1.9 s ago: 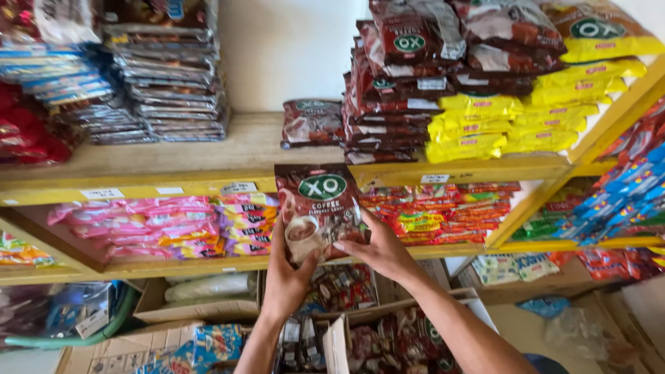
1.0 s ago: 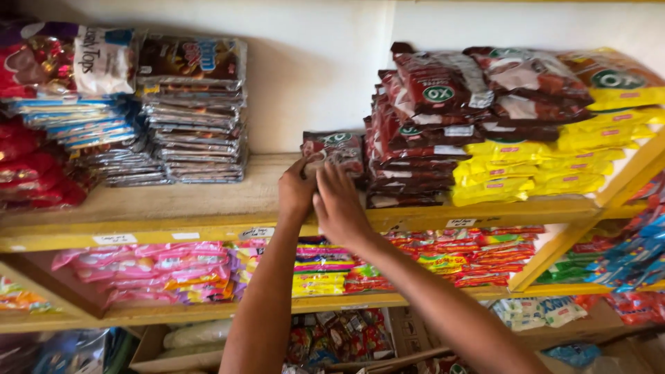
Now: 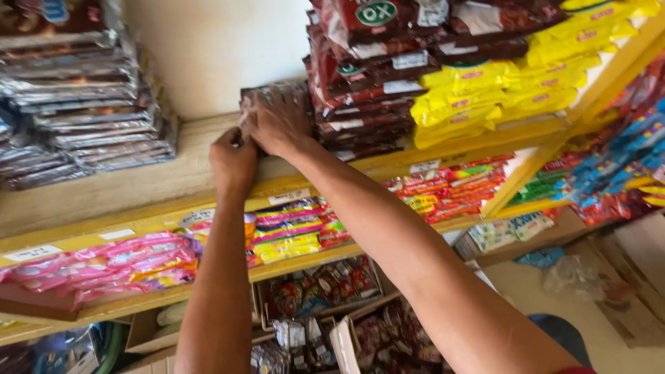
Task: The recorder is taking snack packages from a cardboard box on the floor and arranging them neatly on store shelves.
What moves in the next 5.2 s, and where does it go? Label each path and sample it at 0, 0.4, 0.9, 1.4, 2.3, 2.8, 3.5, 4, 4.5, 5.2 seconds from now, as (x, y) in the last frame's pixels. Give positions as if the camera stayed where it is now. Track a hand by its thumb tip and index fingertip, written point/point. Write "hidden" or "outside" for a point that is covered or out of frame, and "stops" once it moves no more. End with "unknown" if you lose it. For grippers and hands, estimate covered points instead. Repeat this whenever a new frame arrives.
brown X.O. coffee candy bag: (276, 109) (287, 121) (287, 121) (287, 121) (287, 121) (287, 121) (287, 121) (287, 121) hidden hidden
brown X.O. coffee candy bag: hidden outside outside outside (456, 327) outside (371, 313) (284, 193) (261, 95) (271, 97)
left hand: (249, 131)/(242, 129) (242, 135)/(228, 124) (364, 292)/(358, 277) outside (429, 372)/(402, 360) outside/(433, 368) (379, 347)/(339, 304) (278, 253)/(256, 212) (240, 136)/(219, 108) (240, 126)/(231, 116)
right hand: (248, 115)/(262, 94) (364, 270)/(356, 246) (474, 346)/(468, 331) outside/(443, 364) (472, 340)/(474, 340) (485, 351)/(468, 346) (409, 338)/(401, 298) (337, 231)/(333, 180) (287, 147)/(306, 99) (240, 95)/(251, 82)

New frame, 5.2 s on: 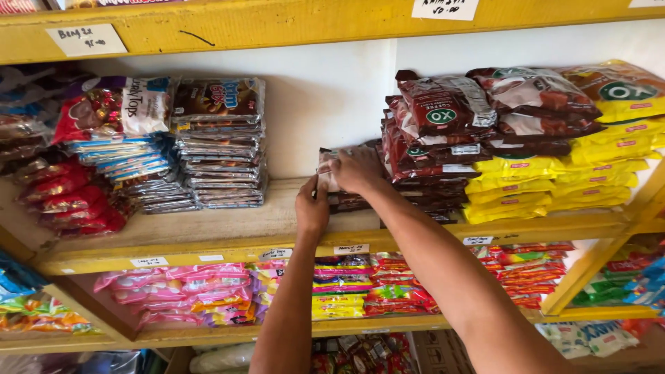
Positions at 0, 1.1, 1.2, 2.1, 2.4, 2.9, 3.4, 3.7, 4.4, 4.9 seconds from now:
brown X.O. coffee candy bag: (348, 166) (348, 165) (347, 165) (359, 175) stops
left hand: (323, 183)/(316, 175) (322, 188)/(317, 181) (322, 188)/(316, 180) (383, 334)/(380, 323) outside outside outside outside outside outside
right hand: (328, 161)/(336, 154) (329, 163)/(338, 159) (330, 163)/(337, 160) (416, 337)/(409, 327) outside outside outside outside outside outside

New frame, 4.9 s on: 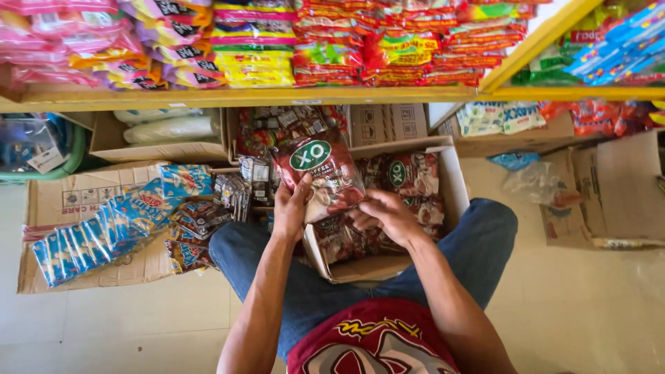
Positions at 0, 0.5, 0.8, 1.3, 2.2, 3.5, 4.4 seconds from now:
brown X.O. coffee candy bag: (318, 175) (309, 169) (267, 97) outside outside outside outside
brown X.O. coffee candy bag: hidden (338, 241) (338, 241) hidden hidden hidden (370, 213)
left hand: (308, 177)/(310, 173) (298, 167)/(301, 170) (271, 135)/(249, 93) outside outside outside (371, 233)/(371, 221)
right hand: (362, 209)/(355, 198) (331, 185)/(340, 149) (297, 122)/(305, 75) outside outside outside (375, 221)/(373, 214)

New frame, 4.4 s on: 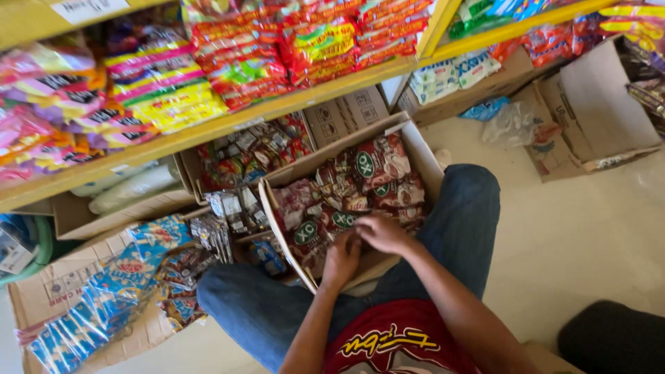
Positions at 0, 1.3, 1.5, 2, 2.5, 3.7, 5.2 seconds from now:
brown X.O. coffee candy bag: (344, 225) (378, 225) (370, 229) (354, 236) (213, 164) outside outside
left hand: (357, 242)/(354, 230) (345, 226)/(340, 222) (361, 237)/(353, 227) (355, 249)/(337, 223) (227, 206)/(178, 156) outside (89, 69)/(27, 31)
right hand: (358, 230)/(355, 223) (387, 192)/(381, 193) (374, 206)/(372, 207) (374, 246)/(372, 224) (275, 184)/(266, 144) outside (143, 51)/(127, 17)

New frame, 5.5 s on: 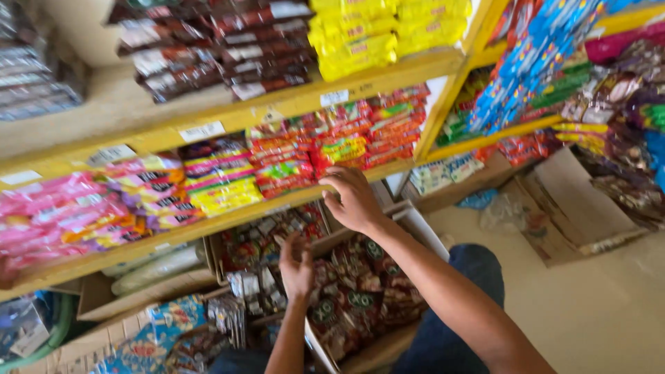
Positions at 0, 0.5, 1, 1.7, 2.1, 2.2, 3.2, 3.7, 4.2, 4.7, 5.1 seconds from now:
brown X.O. coffee candy bag: (378, 250) (378, 250) (394, 227) (378, 254) (366, 258) (373, 257) (363, 254) (292, 210) (134, 30) outside outside
left hand: (307, 245)/(299, 232) (369, 298)/(367, 289) (377, 298)/(374, 293) (355, 273)/(366, 279) (354, 281)/(354, 274) (356, 283)/(357, 277) (365, 292)/(355, 284) (297, 247)/(286, 229) (167, 96)/(118, 58) outside outside
right hand: (324, 192)/(323, 181) (372, 268)/(372, 261) (406, 238)/(408, 233) (375, 273)/(371, 270) (400, 264)/(395, 264) (403, 254)/(392, 261) (384, 269)/(376, 260) (324, 231)/(318, 192) (200, 70)/(195, 40) outside outside

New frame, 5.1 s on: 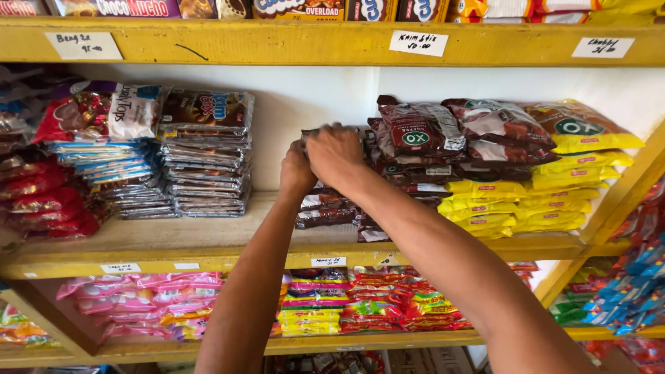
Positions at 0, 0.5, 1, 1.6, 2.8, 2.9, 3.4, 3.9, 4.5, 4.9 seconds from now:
brown X.O. coffee candy bag: (335, 143) (333, 144) (330, 156) (342, 169) hidden hidden hidden hidden hidden hidden
left hand: (317, 155)/(304, 141) (310, 160)/(309, 148) (294, 205)/(294, 194) (394, 352)/(395, 354) outside outside outside outside outside outside
right hand: (328, 149)/(333, 159) (310, 143)/(324, 158) (310, 152)/(319, 165) (386, 331)/(380, 322) outside outside outside outside outside outside

